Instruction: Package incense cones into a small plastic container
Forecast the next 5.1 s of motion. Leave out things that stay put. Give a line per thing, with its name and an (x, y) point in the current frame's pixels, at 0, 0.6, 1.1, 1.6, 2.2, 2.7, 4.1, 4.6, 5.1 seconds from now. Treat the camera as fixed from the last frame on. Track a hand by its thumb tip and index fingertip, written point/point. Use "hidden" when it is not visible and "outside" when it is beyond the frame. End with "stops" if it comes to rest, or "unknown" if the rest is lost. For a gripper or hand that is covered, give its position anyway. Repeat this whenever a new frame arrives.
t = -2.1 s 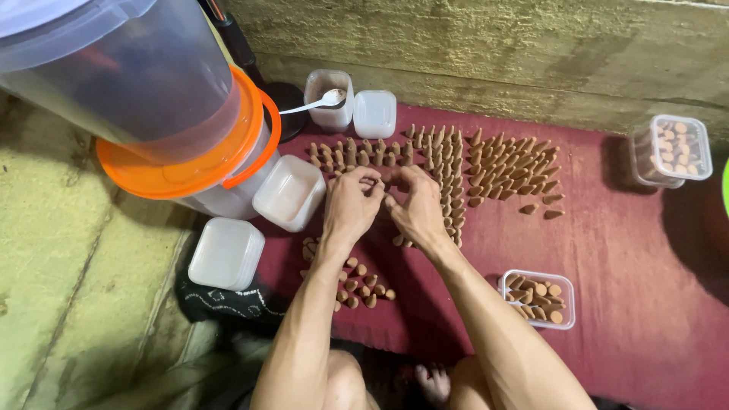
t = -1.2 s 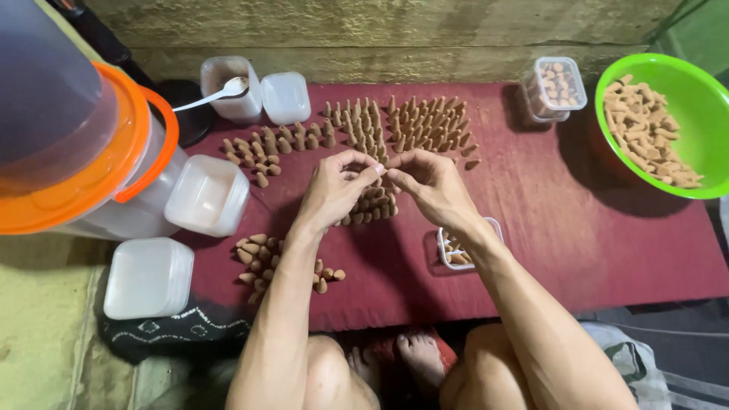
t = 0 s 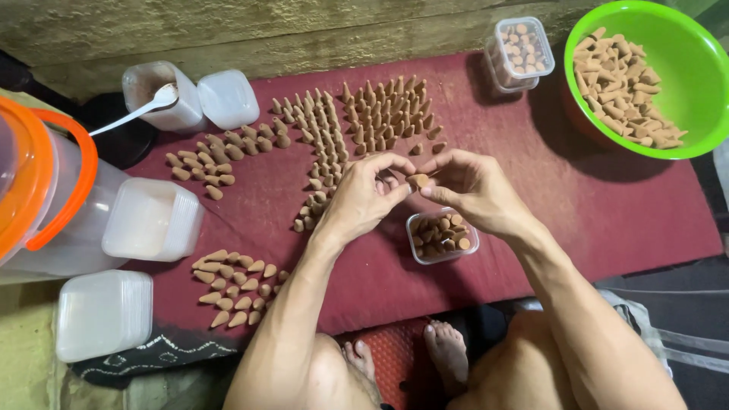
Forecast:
brown incense cone: (418, 181) (456, 223) (455, 236) hidden hidden hidden hidden hidden hidden
left hand: (406, 191)/(414, 176) (443, 230)/(450, 220) (445, 242)/(442, 238) (437, 247)/(435, 233) (445, 243)/(438, 235) (437, 243)/(437, 231) (383, 250)/(378, 222) (373, 255)/(362, 217) (303, 231)/(292, 226)
right hand: (419, 196)/(417, 170) (455, 239)/(457, 223) (456, 247)/(459, 234) (456, 247)/(453, 240) (448, 244)/(449, 240) (453, 241)/(452, 237) (393, 239)/(388, 229) (373, 236)/(370, 224) (332, 225)/(335, 215)

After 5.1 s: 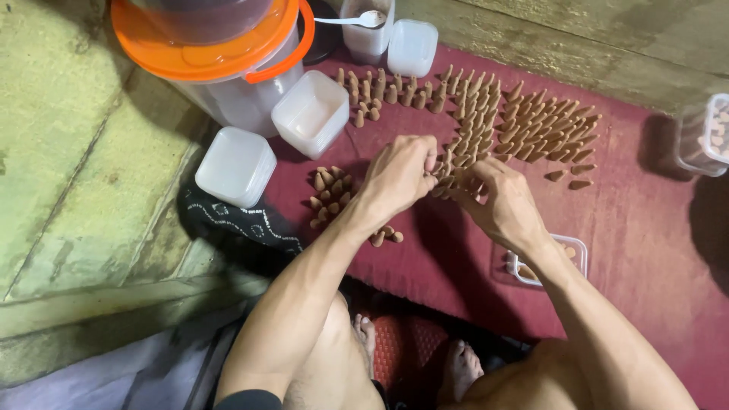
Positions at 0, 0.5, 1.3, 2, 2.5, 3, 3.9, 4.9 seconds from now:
brown incense cone: hidden hidden hidden hidden hidden (487, 178) (559, 231) (571, 230)
left hand: (428, 188)/(424, 178) (371, 134)/(373, 127) (369, 104)/(371, 87) (395, 124)/(396, 117) (425, 145)/(425, 151) (484, 177)/(485, 176) (566, 229)/(557, 230) (517, 289)/(536, 255)
right hand: (455, 197)/(463, 189) (398, 134)/(396, 127) (382, 116)/(382, 114) (392, 134)/(396, 127) (425, 147)/(427, 145) (473, 190)/(476, 180) (553, 243)/(547, 240) (573, 234)/(559, 228)

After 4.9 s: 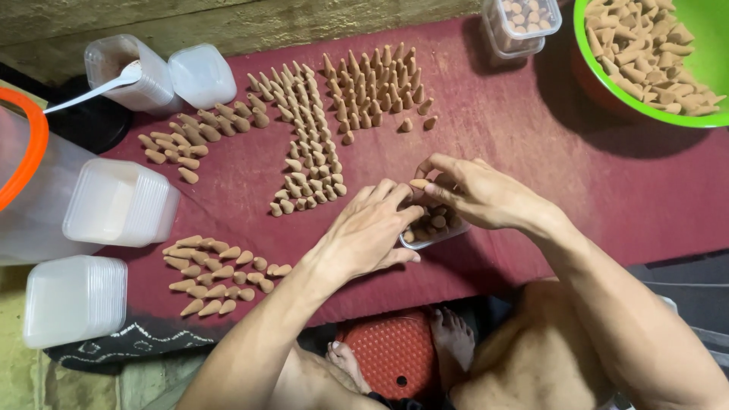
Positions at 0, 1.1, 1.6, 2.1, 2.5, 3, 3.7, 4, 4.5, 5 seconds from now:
brown incense cone: (419, 183) (421, 184) (428, 196) hidden hidden hidden hidden hidden hidden hidden
right hand: (419, 187)/(411, 185) (429, 189)/(419, 184) (430, 201)/(433, 197) (432, 215)/(428, 202) (430, 220)/(424, 205) (432, 208)/(423, 202) (427, 198)/(424, 191) (457, 200)/(454, 196) (453, 197)/(453, 192) (451, 198)/(452, 194)

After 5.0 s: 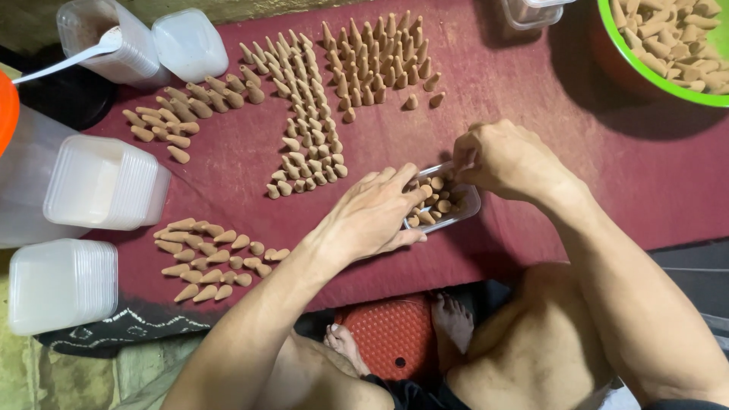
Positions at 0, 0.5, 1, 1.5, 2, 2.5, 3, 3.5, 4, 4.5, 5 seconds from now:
left hand: (422, 241)/(417, 202) (421, 241)/(419, 200) (422, 241)/(420, 198) (423, 229)/(416, 201) (416, 217)/(408, 208) (412, 215)/(412, 196) stops
right hand: (460, 181)/(460, 176) (468, 189)/(467, 185) (472, 195)/(463, 186) (438, 198)/(438, 193) (418, 203)/(423, 199) (420, 209)/(426, 203) (427, 211)/(428, 198) (428, 209)/(429, 196) (431, 201)/(423, 189) (416, 204)/(418, 188) (421, 202)/(423, 189)

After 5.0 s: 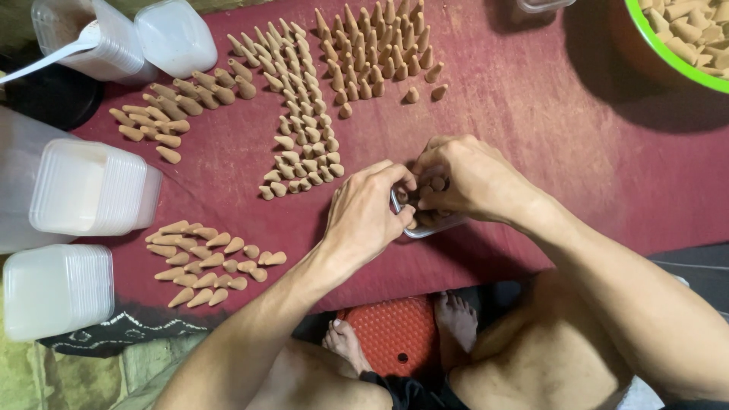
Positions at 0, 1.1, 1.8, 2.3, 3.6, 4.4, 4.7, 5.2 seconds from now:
right hand: (419, 204)/(422, 190) (420, 201)/(420, 191) (417, 200)/(419, 192) (433, 206)/(430, 193) (455, 209)/(433, 170) (446, 198)/(431, 163) (450, 191)/(434, 159) (455, 190)/(438, 164)

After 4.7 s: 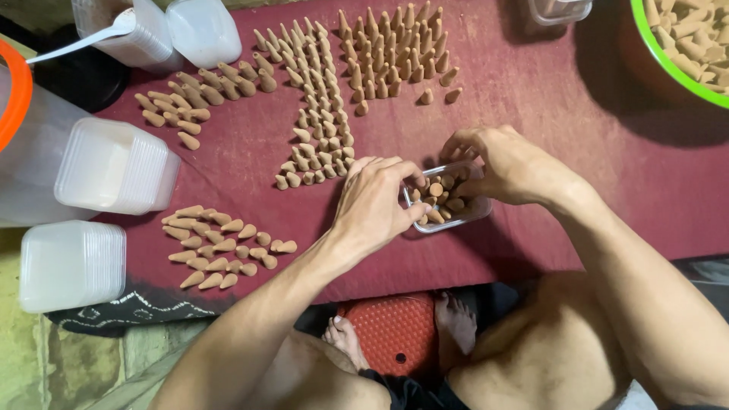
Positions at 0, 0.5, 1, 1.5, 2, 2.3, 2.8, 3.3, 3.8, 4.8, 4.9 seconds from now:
left hand: (420, 210)/(422, 191) (420, 211)/(421, 192) (427, 213)/(427, 192) (439, 220)/(434, 199) (439, 220)/(435, 198) (440, 217)/(437, 194) (370, 181)/(362, 165) (209, 155)/(174, 132) (188, 152)/(168, 127) (196, 156)/(186, 134) (215, 161)/(200, 128)
right hand: (462, 191)/(447, 160) (466, 191)/(450, 165) (466, 201)/(448, 169) (460, 202)/(444, 168) (457, 201)/(447, 169) (458, 204)/(449, 162) (385, 206)/(374, 164) (255, 196)/(251, 179) (207, 135)/(189, 120) (223, 144)/(209, 128) (229, 146)/(221, 131)

